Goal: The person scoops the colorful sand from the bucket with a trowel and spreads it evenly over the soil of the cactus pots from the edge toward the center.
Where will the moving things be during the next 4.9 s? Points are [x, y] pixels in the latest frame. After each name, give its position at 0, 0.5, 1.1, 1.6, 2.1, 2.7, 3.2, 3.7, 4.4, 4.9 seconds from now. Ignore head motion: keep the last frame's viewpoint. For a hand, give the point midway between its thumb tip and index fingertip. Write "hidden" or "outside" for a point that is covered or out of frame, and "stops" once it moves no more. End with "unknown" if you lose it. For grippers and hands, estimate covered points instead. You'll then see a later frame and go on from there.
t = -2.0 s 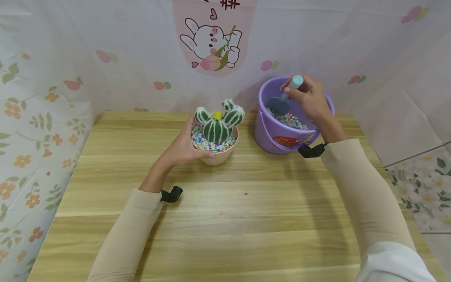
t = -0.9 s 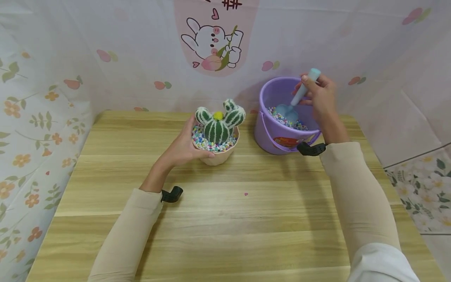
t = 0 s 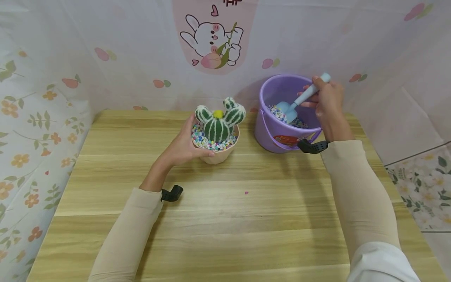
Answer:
light blue plastic trowel: [296, 103] [295, 101] [298, 96] [304, 93] [307, 91] [304, 93] [291, 97] [285, 101] [274, 104] [270, 106]
right hand: [315, 77] [320, 76] [327, 74] [339, 72] [345, 73] [343, 74] [328, 78] [320, 81] [308, 83] [302, 83]

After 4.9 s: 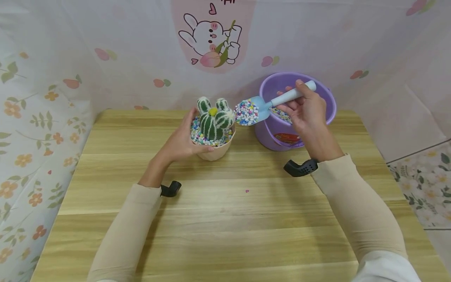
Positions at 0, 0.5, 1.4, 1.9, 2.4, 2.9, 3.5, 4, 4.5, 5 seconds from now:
light blue plastic trowel: [270, 104] [264, 105] [262, 105] stops
right hand: [301, 81] [294, 81] [290, 80] [288, 78] [288, 78] [288, 78] [288, 76] [285, 77] stops

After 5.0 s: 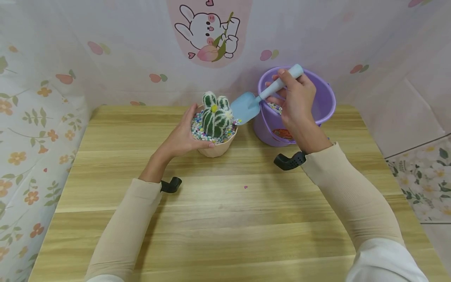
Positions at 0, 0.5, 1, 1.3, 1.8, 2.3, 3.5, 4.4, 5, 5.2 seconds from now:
light blue plastic trowel: [259, 99] [258, 96] [255, 95] [264, 87] [289, 75] [304, 74] [296, 86] [289, 91] [293, 93] [297, 92]
right hand: [283, 69] [282, 66] [278, 65] [292, 57] [329, 44] [344, 44] [320, 59] [306, 63] [321, 64] [327, 63]

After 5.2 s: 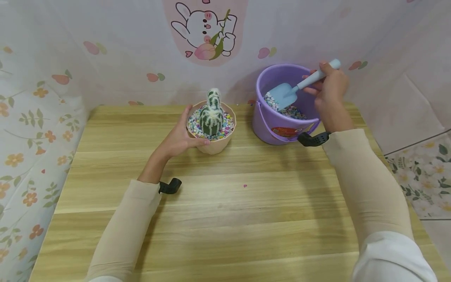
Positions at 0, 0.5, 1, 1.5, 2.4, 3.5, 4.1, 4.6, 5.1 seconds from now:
light blue plastic trowel: [295, 89] [301, 85] [303, 80] [298, 79] [271, 88] [260, 89] [256, 88] [258, 85] [276, 76]
right hand: [325, 60] [336, 57] [344, 58] [338, 57] [303, 61] [286, 57] [279, 56] [283, 53] [310, 44]

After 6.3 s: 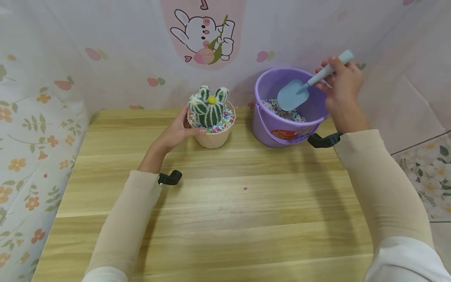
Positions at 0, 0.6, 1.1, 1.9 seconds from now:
light blue plastic trowel: [306, 86] [297, 91] stops
right hand: [335, 54] [317, 63] [316, 64] [334, 64]

